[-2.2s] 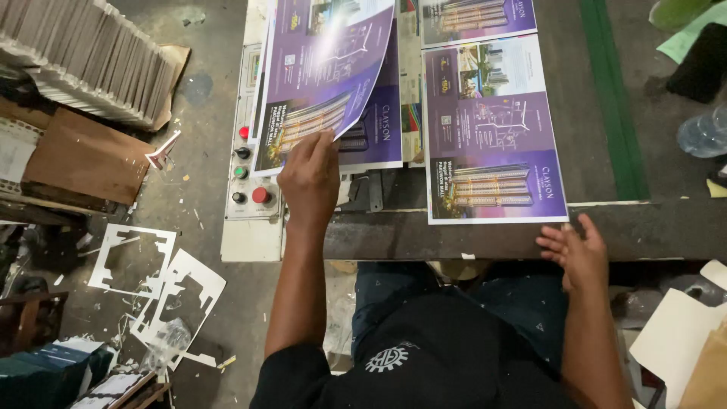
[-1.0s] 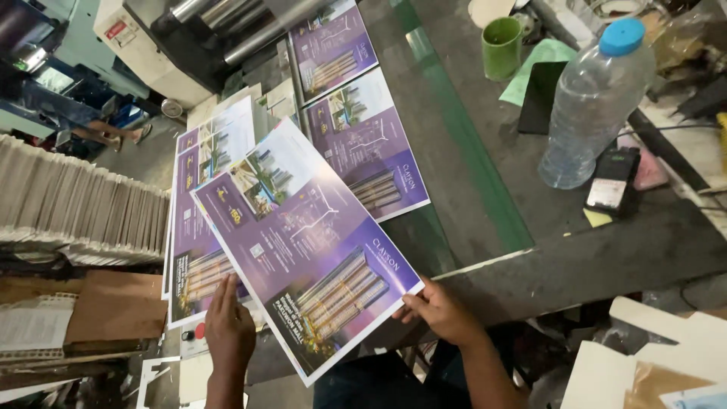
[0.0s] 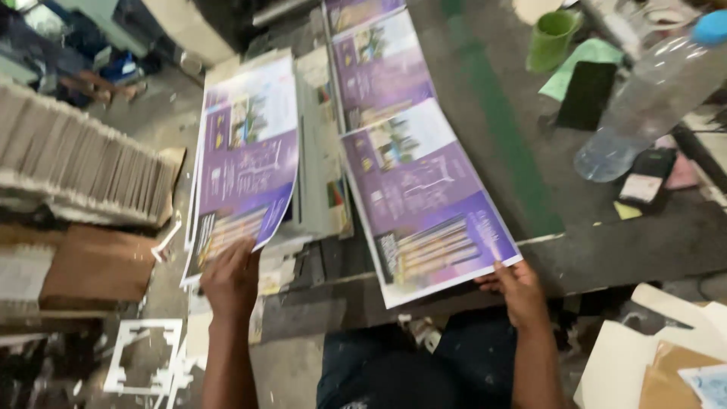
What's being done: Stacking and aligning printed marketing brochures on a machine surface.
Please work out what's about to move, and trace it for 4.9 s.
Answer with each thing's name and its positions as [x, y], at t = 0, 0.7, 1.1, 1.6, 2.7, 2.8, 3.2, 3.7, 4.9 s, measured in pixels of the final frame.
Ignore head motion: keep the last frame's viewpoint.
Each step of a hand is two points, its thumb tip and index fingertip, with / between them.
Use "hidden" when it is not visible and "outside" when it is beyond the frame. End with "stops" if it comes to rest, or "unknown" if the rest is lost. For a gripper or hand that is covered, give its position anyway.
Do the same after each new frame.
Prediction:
purple brochure sheet: [429, 202] [349, 235] [297, 156] [297, 156] [297, 156] [297, 156] [297, 156] [297, 156] hidden
purple brochure sheet: [244, 165] [206, 207] [168, 257] [253, 256] [348, 265] [341, 266] [336, 241] [182, 128] [182, 128]
purple brochure sheet: hidden [61, 294] [61, 294] [61, 294] [116, 264] [114, 265] [118, 262] [110, 305] [379, 248]
purple brochure sheet: hidden hidden hidden hidden hidden hidden [281, 257] [281, 257] [158, 225]
left hand: [255, 249]/[251, 239] [237, 267]/[234, 259] [264, 299]/[254, 293] [348, 315]/[338, 293] [266, 279]/[257, 266] [266, 279]/[258, 266] [250, 267]/[246, 256] [341, 286]/[332, 274] [243, 258]/[237, 242]
right hand: [495, 263]/[488, 259] [468, 260]/[470, 252] [465, 272]/[476, 253] [418, 277]/[412, 267] [494, 308]/[490, 302] [491, 304]/[487, 299] [482, 268]/[480, 266] [432, 277]/[431, 260] [528, 304]/[530, 288]

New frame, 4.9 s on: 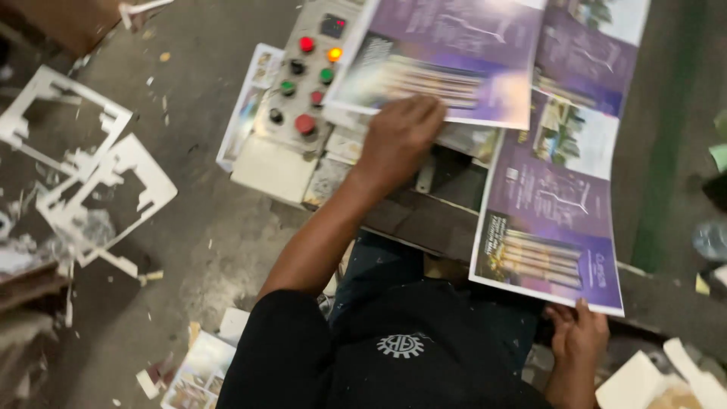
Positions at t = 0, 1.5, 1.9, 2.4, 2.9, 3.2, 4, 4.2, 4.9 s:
purple brochure sheet: [551, 199] outside stops
purple brochure sheet: [449, 40] [617, 167] [577, 174] [564, 218] [606, 227] [668, 223] outside stops
purple brochure sheet: hidden [442, 70] [442, 70] [457, 67] [510, 70] [526, 67] [495, 103] [535, 126] [550, 173]
left hand: [436, 133]/[442, 111] [505, 240]/[509, 223] [457, 210]/[466, 192] [409, 163]/[416, 141] [415, 161]/[428, 144] [419, 161]/[430, 145] [447, 191]/[454, 174] [487, 227]/[500, 207] [434, 140]/[418, 89]
right hand: [584, 301]/[588, 290] [527, 251]/[521, 236] [561, 257]/[558, 244] [565, 291]/[568, 279] [556, 301]/[554, 291] [550, 296]/[543, 289] [543, 267]/[544, 254] [515, 245]/[513, 225] [563, 277]/[565, 261]

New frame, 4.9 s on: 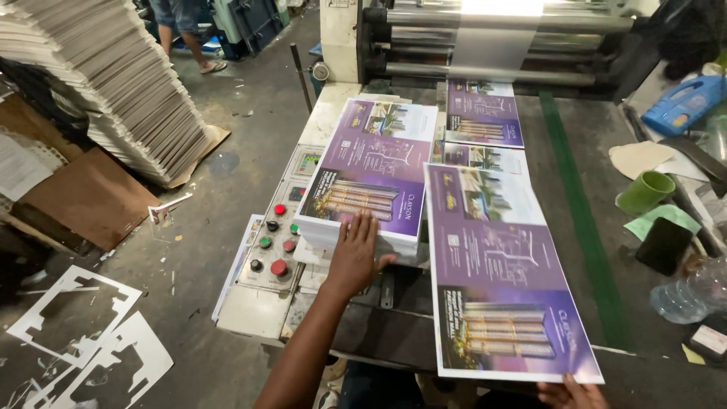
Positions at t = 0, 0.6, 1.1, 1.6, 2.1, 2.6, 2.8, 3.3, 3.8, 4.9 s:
purple brochure sheet: [503, 267] [518, 309] [511, 278] [508, 249] [513, 184] stops
purple brochure sheet: [373, 161] [374, 167] [395, 188] [398, 189] [400, 189] [406, 192] [403, 191] [441, 218] [511, 265] [496, 217]
purple brochure sheet: hidden hidden hidden hidden [372, 148] [372, 148] [372, 148] [372, 148] [372, 148] [398, 172]
left hand: [393, 251]/[373, 216] [375, 224]/[376, 216] [395, 267]/[396, 257] [394, 264]/[395, 254] [403, 268]/[405, 256] [403, 274]/[403, 261] [405, 274]/[405, 262] [478, 326]/[480, 307] [404, 233]/[384, 197] [394, 249]/[392, 240]
right hand: [568, 374]/[564, 356] [571, 388]/[569, 373] [554, 389]/[549, 382] [551, 347]/[549, 341] [681, 328]/[665, 296] unknown

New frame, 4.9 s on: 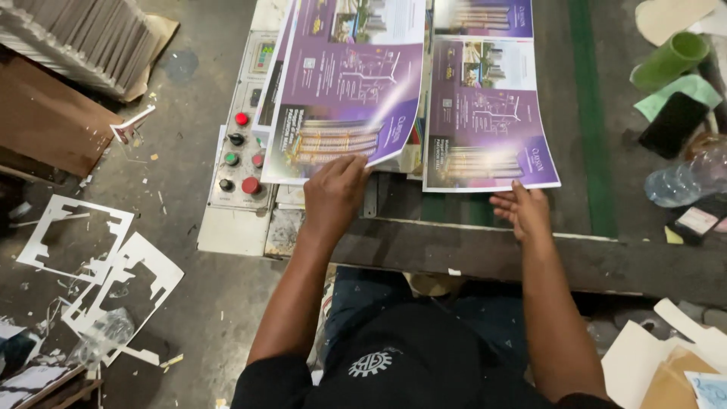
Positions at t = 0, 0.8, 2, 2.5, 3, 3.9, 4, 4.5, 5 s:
purple brochure sheet: [486, 114] [487, 45] [487, 45] [487, 45] hidden hidden hidden hidden hidden
purple brochure sheet: [346, 80] [425, 131] [502, 150] [509, 44] stops
purple brochure sheet: hidden [304, 49] [355, 73] [366, 81] [417, 128] [498, 190] [500, 190] [492, 179] [489, 142]
purple brochure sheet: hidden hidden hidden [349, 37] [349, 37] [349, 37] [355, 43] [402, 69] [404, 73]
left hand: [367, 169]/[363, 160] [397, 173]/[397, 151] [367, 157]/[364, 151] [374, 169]/[372, 160] [462, 229]/[459, 212] [363, 149]/[355, 133] [361, 141]/[355, 127] [376, 165]/[372, 158] [380, 174]/[376, 166]
right hand: [515, 185]/[510, 184] [525, 221]/[519, 213] [530, 244]/[523, 241] [521, 223]/[520, 217] [467, 227]/[456, 219] [543, 275]/[536, 270] [542, 276]/[535, 271] [526, 268]/[520, 263] [527, 232]/[523, 225]

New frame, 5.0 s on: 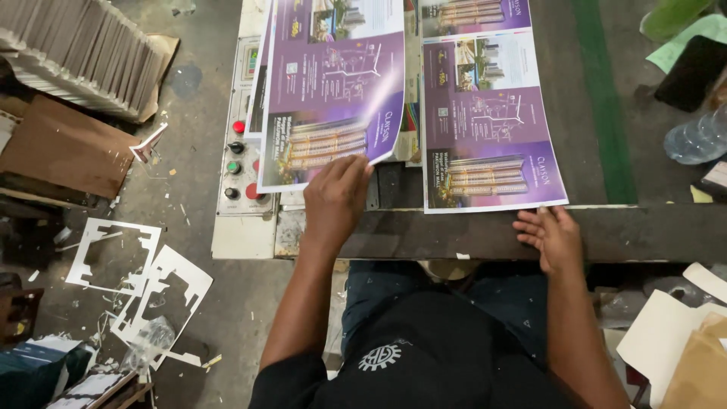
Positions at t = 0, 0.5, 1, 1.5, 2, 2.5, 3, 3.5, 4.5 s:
purple brochure sheet: [488, 119] [469, 31] [469, 31] [469, 31] [469, 31] [469, 31] hidden hidden hidden
purple brochure sheet: [335, 77] [390, 122] [458, 146] [486, 175] [495, 169] [489, 140] [525, 80] stops
purple brochure sheet: hidden [287, 49] [287, 49] [287, 49] [333, 70] [347, 81] [399, 113] [459, 145] [510, 198]
purple brochure sheet: hidden hidden hidden hidden hidden hidden [307, 45] [307, 45] [354, 71]
left hand: [370, 168]/[366, 161] [466, 228]/[462, 210] [360, 152]/[342, 130] [350, 139]/[342, 134] [364, 157]/[360, 152] [373, 170]/[368, 164] [460, 220]/[453, 207] [390, 167]/[387, 156] [362, 143]/[359, 135]
right hand: [540, 209]/[536, 202] [486, 216]/[470, 213] [552, 237]/[546, 231] [572, 258]/[566, 251] [566, 262]/[561, 256] [549, 228]/[545, 224] [488, 229]/[479, 215] [540, 236]/[534, 228] [575, 293]/[571, 282]

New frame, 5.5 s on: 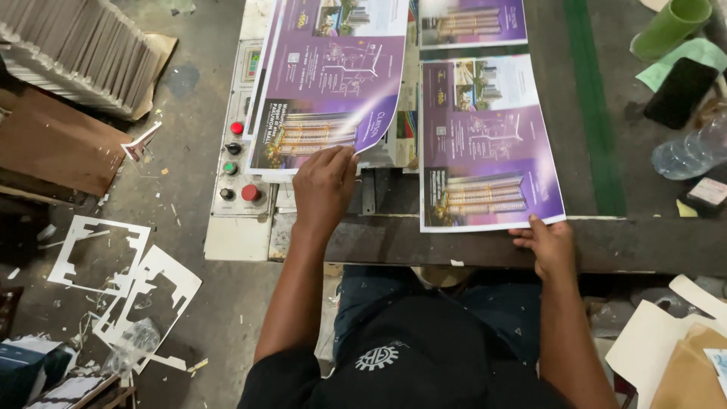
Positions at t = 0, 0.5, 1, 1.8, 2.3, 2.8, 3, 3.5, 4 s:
purple brochure sheet: [486, 142] [476, 90] [475, 67] outside outside outside outside hidden hidden
purple brochure sheet: [332, 74] [324, 63] [325, 54] [380, 69] [486, 121] [480, 110] [478, 106] [494, 63] [494, 63]
purple brochure sheet: hidden hidden hidden [250, 6] [250, 6] [306, 10] [324, 20] [365, 22] [425, 32]
left hand: [354, 156]/[352, 149] [353, 156]/[350, 149] [351, 154]/[349, 143] [443, 183]/[438, 162] [369, 145]/[335, 110] [351, 141]/[348, 128] [344, 137]/[345, 131] [349, 143]/[347, 132] [364, 139]/[360, 130]
right hand: [531, 215]/[527, 209] [520, 145]/[516, 142] [517, 129]/[513, 127] [455, 176]/[442, 173] [545, 204]/[541, 198] [530, 185]/[526, 183] [528, 177]/[522, 175] [673, 266]/[579, 214] [656, 391]/outside

